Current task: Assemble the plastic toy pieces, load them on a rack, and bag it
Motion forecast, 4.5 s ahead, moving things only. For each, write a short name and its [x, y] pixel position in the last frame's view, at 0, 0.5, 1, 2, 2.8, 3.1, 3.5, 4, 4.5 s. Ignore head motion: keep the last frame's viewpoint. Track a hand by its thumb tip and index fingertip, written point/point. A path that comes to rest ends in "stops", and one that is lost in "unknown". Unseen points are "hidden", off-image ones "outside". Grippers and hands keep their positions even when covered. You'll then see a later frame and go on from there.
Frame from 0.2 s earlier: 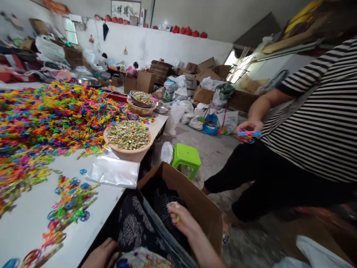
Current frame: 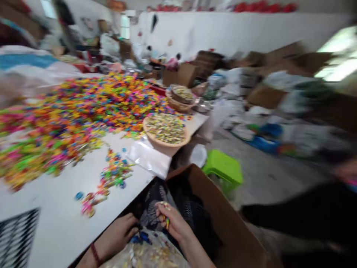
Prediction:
bunch of small yellow-green sticks: [167, 216] [110, 216] [94, 194] [93, 204] [97, 202] [99, 204] [94, 208] stops
green plastic toy bike with blue wheel: hidden hidden [53, 168] [50, 190] [79, 206] [79, 201] [68, 218] [79, 216] [80, 212]
left hand: [137, 227]/[139, 230] [81, 229]/[87, 224] [56, 171]/[55, 173] [43, 187]/[50, 186] [74, 207]/[75, 201] [81, 203]/[79, 202] [61, 206]/[69, 210] [72, 204]/[76, 211] [76, 207]/[78, 211]
right hand: [159, 205]/[158, 208] [97, 225]/[99, 226] [80, 201]/[83, 198] [86, 209]/[85, 205] [79, 214]/[88, 208] [86, 211]/[92, 203] [82, 214]/[83, 210] [79, 214]/[82, 215] [80, 215]/[89, 222]

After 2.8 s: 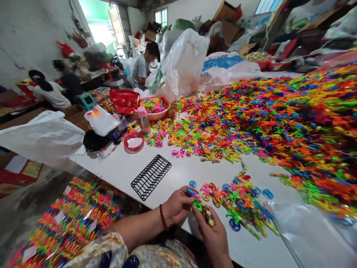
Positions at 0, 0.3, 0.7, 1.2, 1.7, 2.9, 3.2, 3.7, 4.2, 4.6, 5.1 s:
bunch of small yellow-green sticks: [209, 217] [207, 218] [202, 216] [203, 217] [206, 220] [209, 221] [207, 212] [209, 214] [213, 217] [212, 217] [221, 221]
green plastic toy bike with blue wheel: [196, 201] [196, 195] [184, 197] [191, 206] [193, 205] [200, 198] [200, 198] hidden hidden hidden hidden
pink plastic toy bike: [178, 153] [178, 153] [178, 153] [178, 153] [178, 153] [180, 157] [188, 180] [197, 198] [201, 201] [199, 200] [211, 202]
left hand: [198, 200]/[196, 193] [200, 201]/[197, 196] [187, 185]/[185, 190] [193, 192]/[189, 198] [192, 197]/[191, 200] [181, 153]/[182, 157] [190, 174]/[191, 179] [197, 188]/[194, 197] [200, 191]/[198, 200] [197, 190]/[195, 199] [196, 177]/[195, 185]
right hand: [194, 207]/[196, 207] [197, 210]/[199, 207] [194, 209]/[192, 203] [194, 208]/[191, 206] [195, 210]/[193, 221] [202, 211]/[198, 205] [202, 203]/[197, 196] [201, 202]/[195, 200] [202, 204]/[197, 210] [202, 204]/[196, 211] [212, 207]/[208, 202]

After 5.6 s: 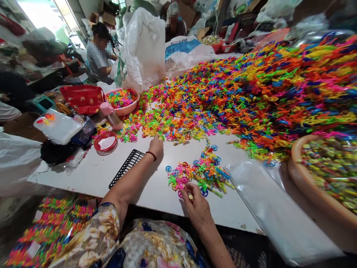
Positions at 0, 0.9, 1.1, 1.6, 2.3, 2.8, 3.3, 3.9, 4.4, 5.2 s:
green plastic toy bike: [161, 138] [174, 180] [175, 180] [174, 180] [171, 178] [171, 178] [171, 178] hidden hidden hidden
yellow plastic toy bike with red wheels: hidden hidden hidden hidden hidden [151, 145] [148, 148] [148, 165] [144, 172] [155, 181]
small yellow-green stick: hidden [180, 143] [180, 143] [180, 143] [180, 143] [180, 143] [172, 143] [163, 166] [165, 173] [158, 185]
left hand: [164, 141]/[163, 137] [172, 172]/[171, 178] [174, 173]/[172, 178] [174, 173]/[170, 179] [150, 136]/[149, 131] [150, 138]/[149, 140] [145, 145]/[147, 143] [151, 163]/[150, 163] [148, 165]/[150, 163] [152, 169]/[152, 175]
right hand: [183, 189]/[184, 185] [175, 186]/[173, 182] [176, 186]/[173, 185] [175, 188]/[172, 185] [181, 192]/[179, 182] [179, 153]/[174, 151] [171, 146]/[170, 145] [164, 162]/[164, 163] [164, 173]/[162, 168] [158, 184]/[157, 181]

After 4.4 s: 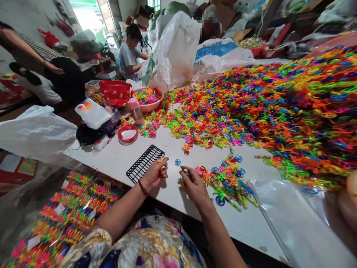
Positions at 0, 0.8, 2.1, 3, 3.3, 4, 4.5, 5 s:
yellow plastic toy bike with red wheels: [163, 167] [172, 177] [177, 183] hidden hidden hidden hidden hidden
small yellow-green stick: [184, 171] [177, 180] [179, 185] hidden hidden hidden hidden hidden
orange plastic toy bike: [187, 147] [187, 147] [187, 147] [183, 147] [173, 155] [172, 168] [177, 177] [178, 177]
small yellow-green stick: hidden hidden hidden hidden [194, 138] [184, 170] [181, 177] [180, 181]
left hand: [168, 160]/[169, 159] [171, 165]/[170, 171] [175, 173]/[175, 173] [189, 149]/[181, 145] [177, 158]/[175, 155] [172, 158]/[171, 164] [177, 165]/[175, 170] [177, 167]/[176, 172]
right hand: [182, 171]/[180, 167] [176, 180]/[173, 178] [177, 188]/[172, 188] [198, 152]/[195, 154] [195, 144]/[193, 142] [182, 172]/[180, 166] [180, 178]/[178, 175] [182, 178]/[179, 184]

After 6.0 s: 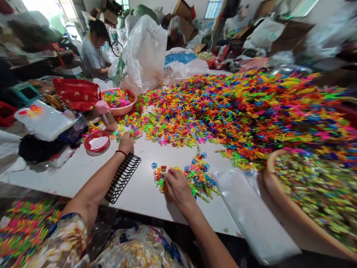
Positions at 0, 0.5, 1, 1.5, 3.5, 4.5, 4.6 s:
pink and green plastic toy bike: [131, 135] [143, 151] [153, 168] [159, 177] [161, 182] [159, 176] [159, 176]
small yellow-green stick: hidden [200, 142] [176, 170] [163, 179] [164, 184] hidden hidden
left hand: [132, 138]/[134, 137] [146, 146]/[144, 144] [154, 161]/[153, 160] unknown
right hand: [167, 179]/[163, 175] [200, 147]/[200, 146] [175, 169]/[172, 166] [161, 181]/[161, 180] [162, 185]/[164, 181] [195, 162]/[193, 159] [195, 154]/[191, 152]

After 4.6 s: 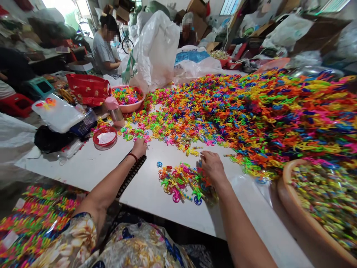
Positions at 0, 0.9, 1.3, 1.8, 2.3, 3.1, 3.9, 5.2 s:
pink and red plastic toy bike: hidden hidden [171, 142] [160, 146] [162, 172] [168, 187] [168, 190] hidden
small yellow-green stick: [201, 156] [159, 195] [163, 191] [167, 192] [174, 183] [172, 188] [172, 192] hidden
right hand: [202, 156]/[199, 154] [160, 205]/[157, 190] [164, 202]/[160, 190] [166, 200]/[164, 188] [174, 186]/[173, 180] [173, 191]/[172, 185] [174, 194]/[170, 190] [205, 158]/[204, 159]

